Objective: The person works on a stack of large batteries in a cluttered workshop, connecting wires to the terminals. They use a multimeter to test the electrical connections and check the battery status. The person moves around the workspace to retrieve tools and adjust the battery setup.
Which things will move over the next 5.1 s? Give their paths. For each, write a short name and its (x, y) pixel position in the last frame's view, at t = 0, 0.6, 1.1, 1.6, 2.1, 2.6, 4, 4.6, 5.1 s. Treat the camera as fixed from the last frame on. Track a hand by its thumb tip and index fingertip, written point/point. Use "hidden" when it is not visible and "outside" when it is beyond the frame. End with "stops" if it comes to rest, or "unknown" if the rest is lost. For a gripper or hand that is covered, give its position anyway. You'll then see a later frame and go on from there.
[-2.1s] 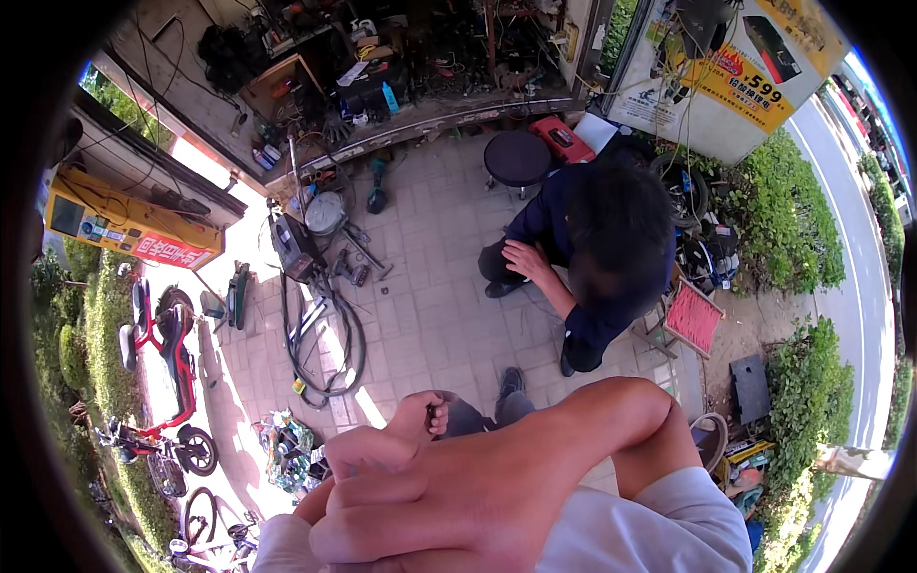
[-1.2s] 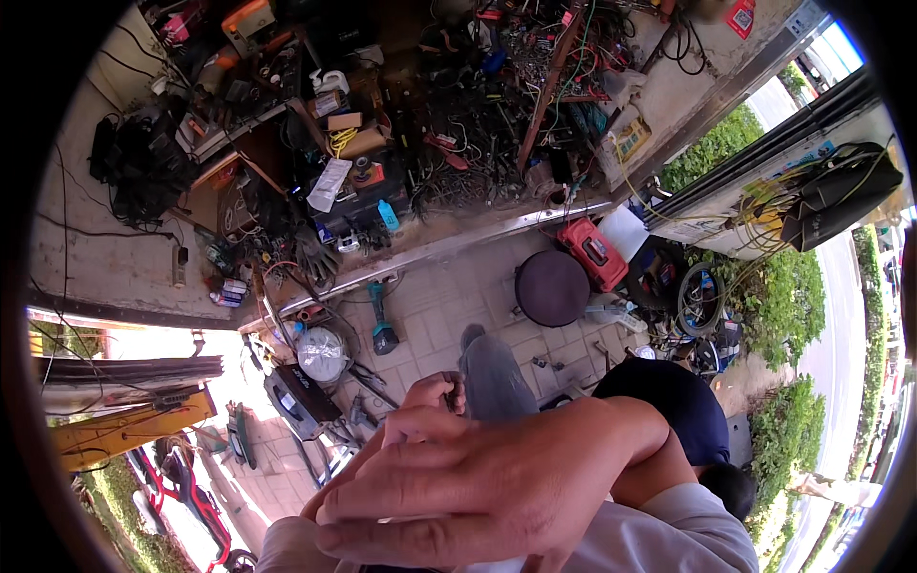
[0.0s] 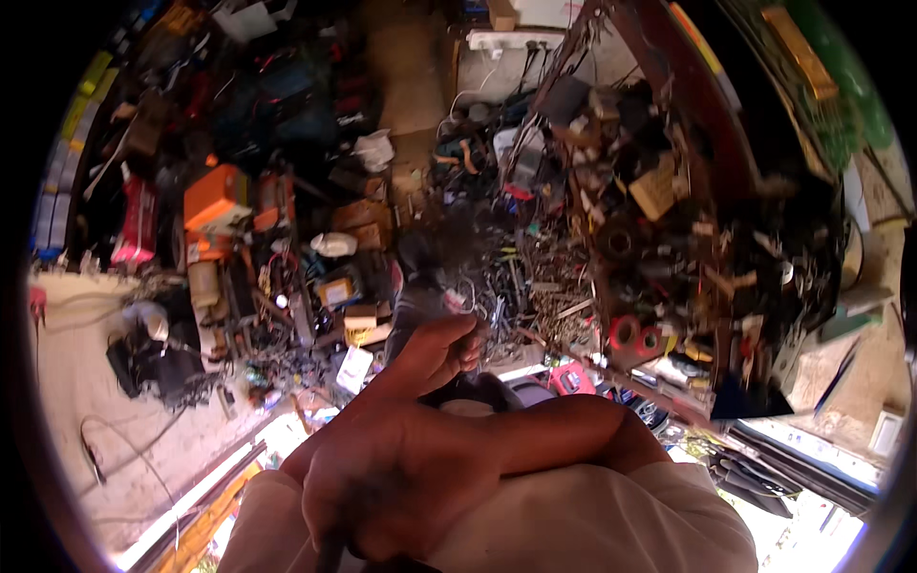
left hand: (471, 319)/(483, 331) (350, 56)/(358, 62) outside outside outside outside (336, 57)/(337, 54) (336, 81)/(341, 76) (353, 77)/(357, 71)
right hand: (362, 550)/(323, 528) (302, 6)/(299, 15) outside outside outside outside (309, 52)/(307, 55) (234, 72)/(231, 74) (293, 24)/(291, 27)

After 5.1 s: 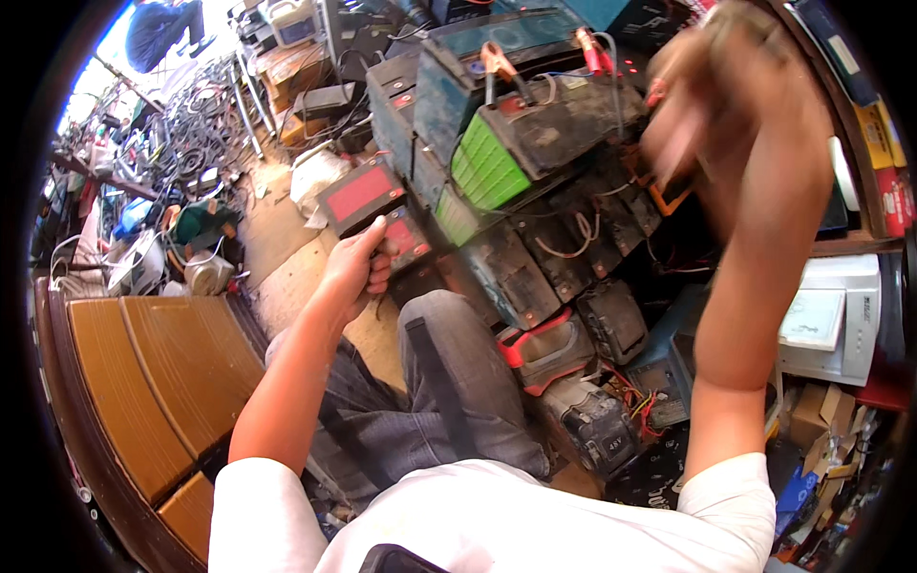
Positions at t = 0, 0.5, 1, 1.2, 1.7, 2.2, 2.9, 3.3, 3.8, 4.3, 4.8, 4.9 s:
short grey jumper wire with ring terminals: hidden hidden hidden hidden hidden outside outside outside outside (821, 106) (477, 306) (475, 306)
small metal terminal bolt: hidden (249, 534) (226, 520) (248, 518) (280, 395) hidden hidden (723, 45) hidden hidden hidden hidden
left hand: (379, 219)/(388, 249) (399, 243)/(403, 276) (423, 256)/(426, 290) (440, 273)/(436, 305) (429, 249)/(424, 279) (423, 212)/(429, 242) (432, 226)/(437, 255) (460, 239)/(461, 267) (443, 230)/(447, 257) (440, 238)/(445, 265) (475, 249)/(481, 260) (479, 253)/(485, 262)
right hand: (680, 68)/(669, 55) (273, 567)/(257, 529) (243, 521)/(248, 509) (264, 521)/(266, 511) (305, 395)/(315, 385) outside (725, 0)/outside (746, 46)/(734, 44) outside (862, 127)/(840, 109) (538, 322)/(532, 306) (531, 325)/(525, 309)

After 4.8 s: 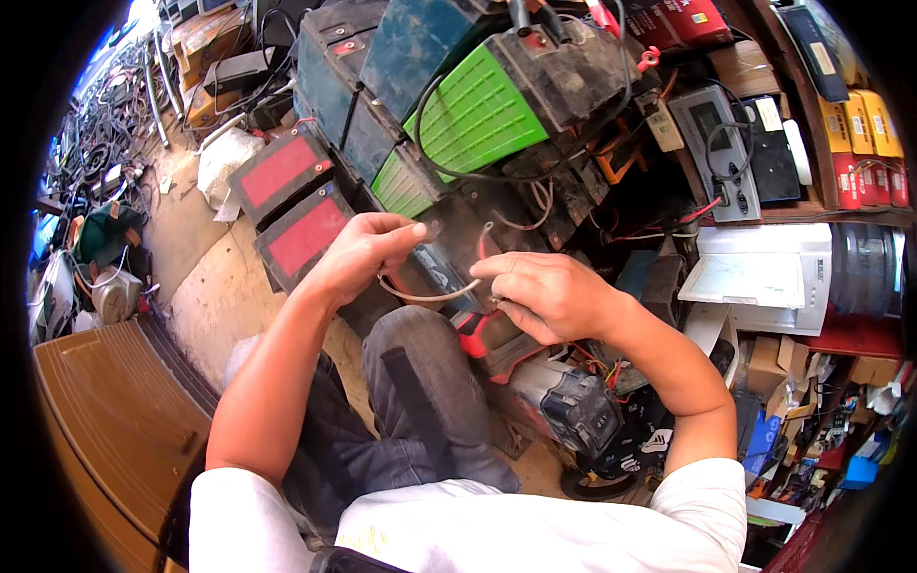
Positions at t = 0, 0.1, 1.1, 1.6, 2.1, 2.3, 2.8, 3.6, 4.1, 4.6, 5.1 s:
short grey jumper wire with ring terminals: (434, 298) (430, 298) (366, 277) (471, 244) (465, 246) (460, 253) hidden hidden (454, 274) hidden hidden
left hand: (421, 228)/(425, 241) (426, 234)/(431, 244) (468, 261)/(459, 254) (465, 230)/(458, 238) (448, 227)/(447, 261) (450, 216)/(456, 236) (488, 229)/(490, 227) (487, 242)/(491, 231) (443, 238)/(438, 231) (484, 240)/(476, 231) (456, 203)/(456, 219)
right hand: (510, 308)/(504, 290) (500, 311)/(494, 294) (480, 244)/(484, 236) (501, 214)/(500, 209) (488, 209)/(484, 197) (497, 226)/(495, 216) (501, 235)/(500, 224) (500, 236)/(503, 228) (489, 211)/(490, 207) (484, 224)/(485, 218) (475, 228)/(473, 212)

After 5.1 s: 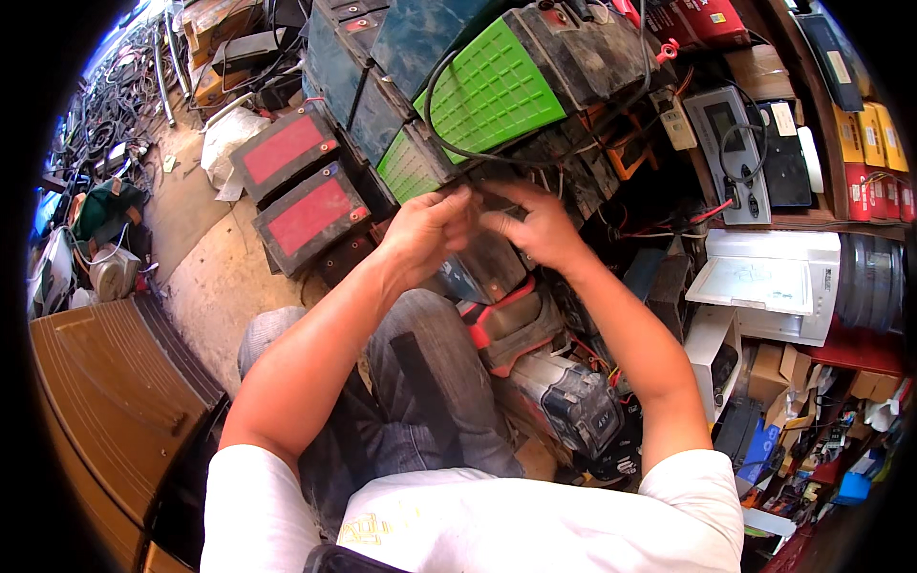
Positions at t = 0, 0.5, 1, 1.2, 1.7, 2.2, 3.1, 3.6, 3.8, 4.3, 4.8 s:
short grey jumper wire with ring terminals: hidden hidden (412, 305) (432, 283) (479, 233) (452, 242) (472, 236) stops
left hand: (465, 187)/(464, 203) (477, 196)/(473, 212) (462, 194)/(457, 214) (465, 200)/(463, 214) (470, 211)/(479, 213) (454, 272)/(439, 288) (466, 236)/(465, 254) (463, 236)/(468, 255) stops
right hand: (484, 214)/(482, 197) (485, 218)/(491, 216) (477, 206)/(475, 196) (480, 204)/(475, 192) (501, 194)/(497, 188) (493, 179)/(490, 170) (488, 175)/(484, 160) (486, 185)/(488, 170) (488, 189)/(492, 174) (484, 183)/(489, 168) (481, 180)/(489, 175)

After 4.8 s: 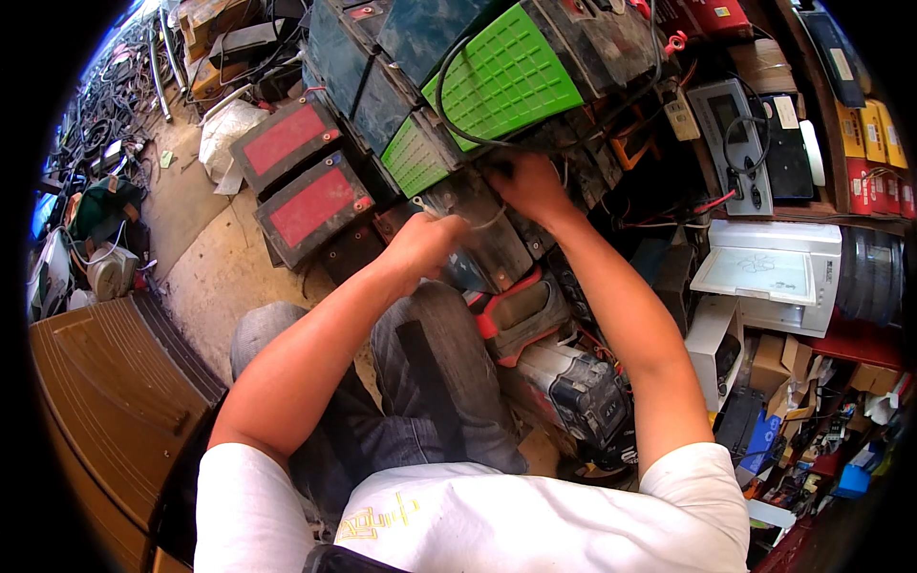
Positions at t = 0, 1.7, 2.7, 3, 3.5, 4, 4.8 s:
short grey jumper wire with ring terminals: (480, 225) (433, 233) (454, 234) (429, 226) hidden hidden hidden
left hand: (464, 225)/(471, 245) (393, 203)/(406, 201) (405, 224)/(413, 216) (420, 233)/(427, 218) (441, 241)/(450, 204) (442, 229)/(444, 205) (479, 213)/(468, 218)
right hand: (485, 169)/(493, 164) (440, 220)/(446, 207) (452, 217)/(447, 203) (437, 231)/(437, 216) (454, 215)/(458, 207) (450, 194)/(455, 181) (451, 193)/(457, 183)

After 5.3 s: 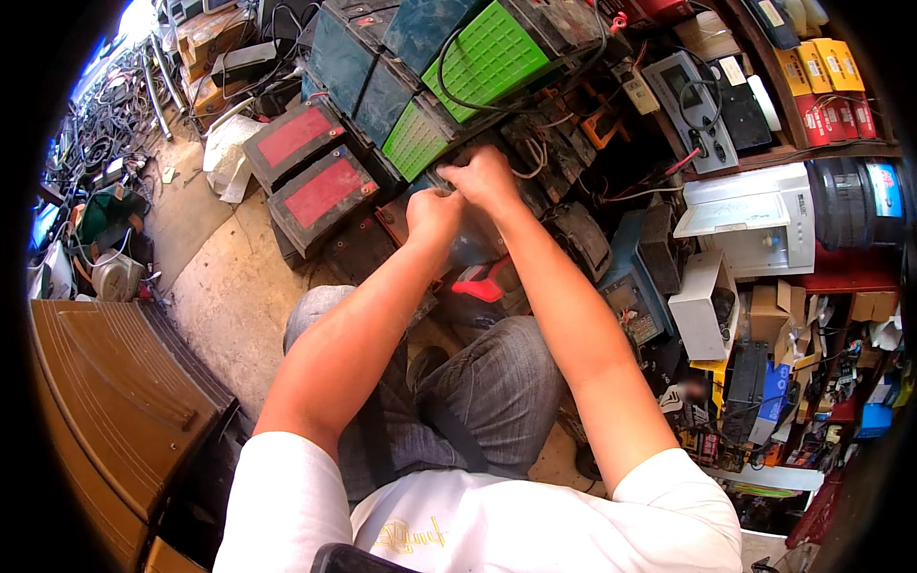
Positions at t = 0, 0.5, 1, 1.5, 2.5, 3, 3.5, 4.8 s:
left hand: (467, 192)/(457, 203) (465, 190)/(459, 206) (465, 195)/(455, 206) (462, 246)/(451, 224) (474, 244)/(451, 259) stops
right hand: (442, 171)/(454, 162) (440, 170)/(451, 163) (440, 170)/(451, 161) (392, 226)/(387, 222) (445, 168)/(452, 162) (443, 172)/(459, 174) (498, 152)/(503, 147) (524, 140)/(532, 134)

